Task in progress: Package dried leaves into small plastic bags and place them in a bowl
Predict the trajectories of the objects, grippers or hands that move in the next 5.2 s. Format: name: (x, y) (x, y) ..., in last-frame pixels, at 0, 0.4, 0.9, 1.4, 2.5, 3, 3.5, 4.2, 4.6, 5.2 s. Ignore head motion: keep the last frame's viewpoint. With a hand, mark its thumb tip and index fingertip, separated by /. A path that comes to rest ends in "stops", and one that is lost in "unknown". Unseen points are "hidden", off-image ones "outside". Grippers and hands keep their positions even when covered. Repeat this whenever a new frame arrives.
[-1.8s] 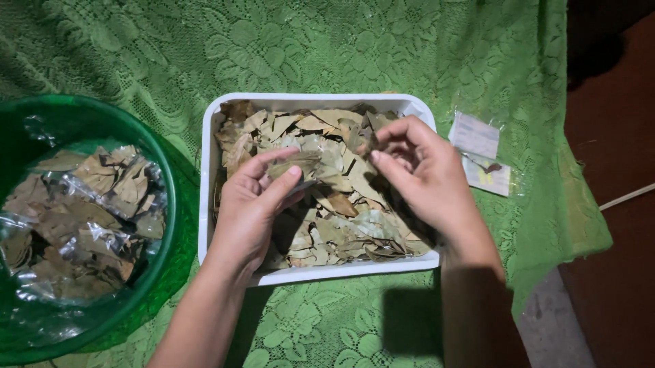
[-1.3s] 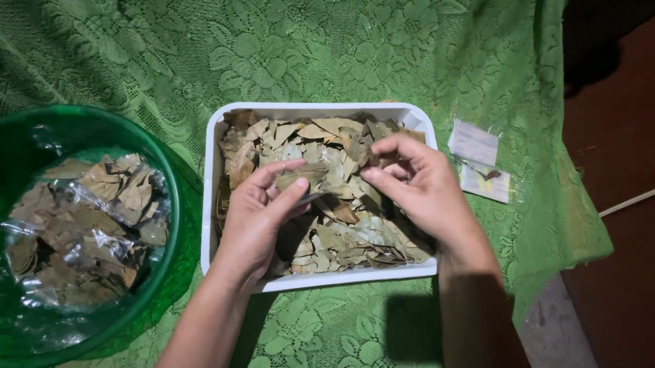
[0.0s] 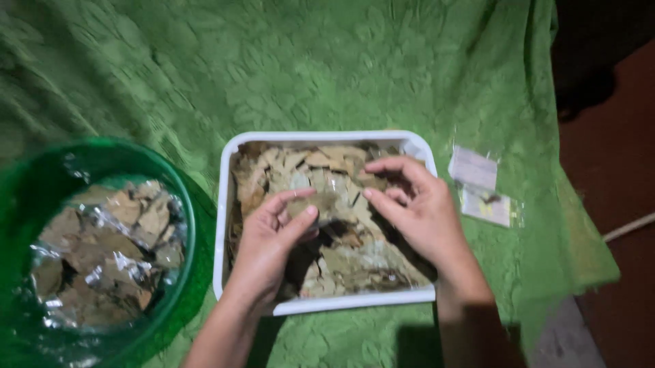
small clear bag packed with leaves: (319, 206) (318, 208) (322, 208) (326, 207) (330, 217) (333, 222) (332, 218) (339, 221) (342, 224) (331, 221)
small olive dried leaf: (366, 181) (367, 183) (362, 176) (355, 182) (342, 196) (344, 202) (344, 204) hidden hidden hidden
left hand: (315, 211)/(313, 192) (316, 212)/(314, 191) (321, 215)/(319, 191) (321, 215)/(319, 190) (330, 225)/(330, 195) (337, 236)/(334, 192) (332, 232)/(329, 191) (336, 229)/(338, 217) (339, 236)/(345, 217) (321, 212)/(327, 212)
right hand: (367, 193)/(368, 171) (368, 194)/(366, 177) (364, 188)/(369, 172) (358, 193)/(359, 174) (351, 202)/(356, 190) (355, 204)/(357, 193) (353, 207)/(358, 197) (345, 214)/(351, 207) (344, 218)/(354, 211) (343, 219)/(340, 214)

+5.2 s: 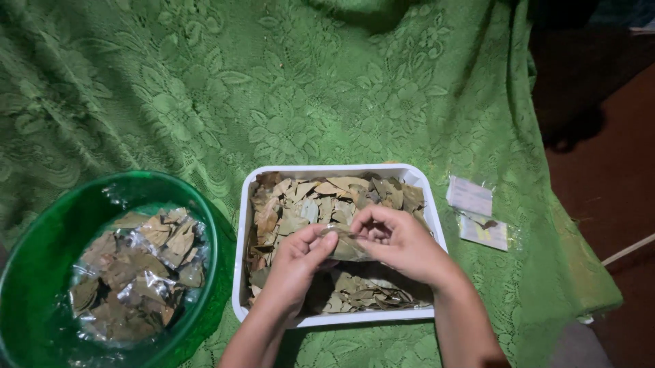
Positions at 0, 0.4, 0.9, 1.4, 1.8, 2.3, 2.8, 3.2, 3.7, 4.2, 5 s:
small clear bag packed with leaves: (346, 245) (341, 239) (342, 244) (340, 237) (339, 242) (327, 236) (330, 251) (156, 221) (165, 241) (169, 255) (169, 255)
small clear plastic bag: hidden hidden hidden hidden hidden hidden hidden hidden (476, 199) (321, 204) (340, 228)
left hand: (337, 237)/(342, 238) (333, 231)/(336, 233) (335, 237)/(336, 237) (328, 232)/(329, 227) (328, 239)/(331, 230) (328, 234)/(328, 227) (329, 245)/(330, 236) (147, 214)/(144, 199) (162, 235)/(161, 228) (308, 227)/(306, 200) (331, 227)/(332, 224)
right hand: (356, 244)/(354, 239) (354, 228)/(349, 222) (356, 234)/(349, 230) (358, 228)/(344, 222) (358, 228)/(347, 223) (346, 241)/(341, 219) (336, 251)/(335, 239) (479, 182)/(480, 170) (491, 196)/(493, 197) (335, 196)/(322, 188) (351, 217)/(348, 215)

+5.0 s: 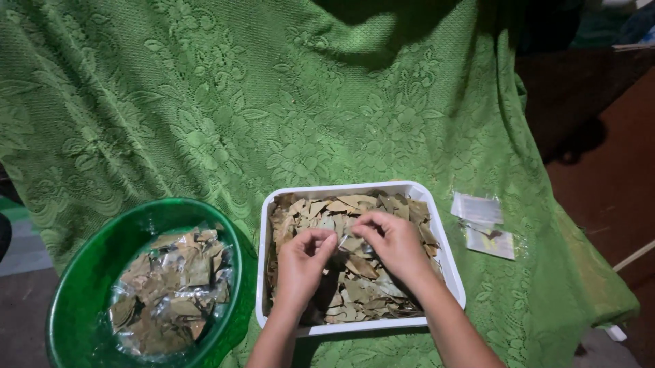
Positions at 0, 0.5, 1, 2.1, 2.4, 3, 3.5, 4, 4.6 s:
small clear plastic bag: (345, 240) (348, 249) (340, 240) (325, 235) (321, 234) (318, 232) (328, 232) (334, 235) (347, 243)
small clear plastic bag: hidden hidden (476, 211) (378, 234) (390, 281) stops
gray-green dried leaf: hidden hidden hidden hidden hidden (362, 227) (376, 217) (362, 218) (351, 240)
left hand: (336, 239)/(337, 237) (339, 248)/(340, 240) (329, 235)/(326, 231) (316, 231)/(310, 228) (312, 229)/(302, 221) (305, 228)/(298, 224) (320, 232)/(312, 228) (327, 235)/(318, 232) (336, 242)/(332, 231)
right hand: (353, 229)/(351, 228) (354, 235)/(347, 239) (489, 212)/(487, 200) (388, 227)/(392, 223) (400, 211)/(400, 197) (369, 229)/(366, 224) (380, 220)/(376, 211) (362, 226)/(364, 213) (359, 237)/(355, 230)

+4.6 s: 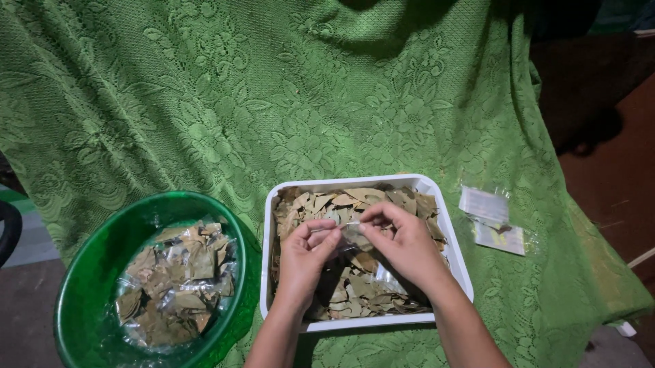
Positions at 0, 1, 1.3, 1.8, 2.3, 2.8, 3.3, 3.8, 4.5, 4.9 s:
small clear plastic bag: (351, 236) (330, 227) (333, 229) (335, 232) (336, 233) (353, 241) (359, 247) (353, 246) (317, 233) (325, 229)
brown dried leaf: hidden (378, 226) (376, 212) (376, 210) (373, 208) (357, 226) (349, 238) hidden hidden hidden
narrow tan dried leaf: hidden hidden hidden hidden hidden hidden hidden hidden (349, 255) (377, 221)
left hand: (340, 235)/(336, 224) (316, 226)/(314, 219) (323, 228)/(319, 221) (326, 228)/(323, 222) (328, 229)/(325, 222) (343, 240)/(339, 228) (356, 253)/(350, 229) (349, 248)/(334, 212) (304, 222)/(303, 213) (314, 226)/(314, 216)
right hand: (364, 230)/(359, 223) (383, 225)/(376, 219) (384, 214)/(388, 193) (384, 213)/(384, 205) (375, 221)/(376, 199) (369, 232)/(368, 218) (354, 238)/(360, 230) (359, 240)/(349, 230) (352, 273)/(355, 260) (375, 230)/(376, 231)

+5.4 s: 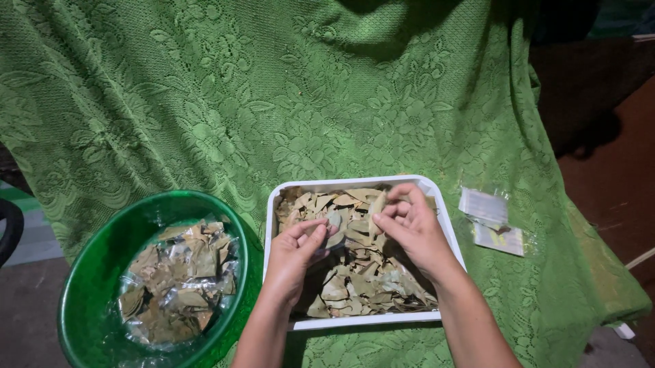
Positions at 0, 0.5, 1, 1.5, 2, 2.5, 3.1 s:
small clear plastic bag: (332, 232) (335, 236) (337, 239) (350, 246) (359, 255) (358, 257) (321, 227)
narrow tan dried leaf: (377, 212) (368, 213) (363, 226) (355, 232) (355, 243) hidden hidden
left hand: (324, 229)/(327, 220) (330, 232)/(331, 222) (330, 231)/(332, 222) (343, 241)/(347, 231) (353, 254)/(356, 236) (350, 250)/(353, 246) (302, 217)/(306, 212)
right hand: (377, 218)/(387, 199) (374, 220)/(368, 207) (369, 226)/(383, 212) (367, 232)/(372, 214) (356, 244)/(356, 233) (350, 248)/(360, 239) (369, 237)/(367, 234)

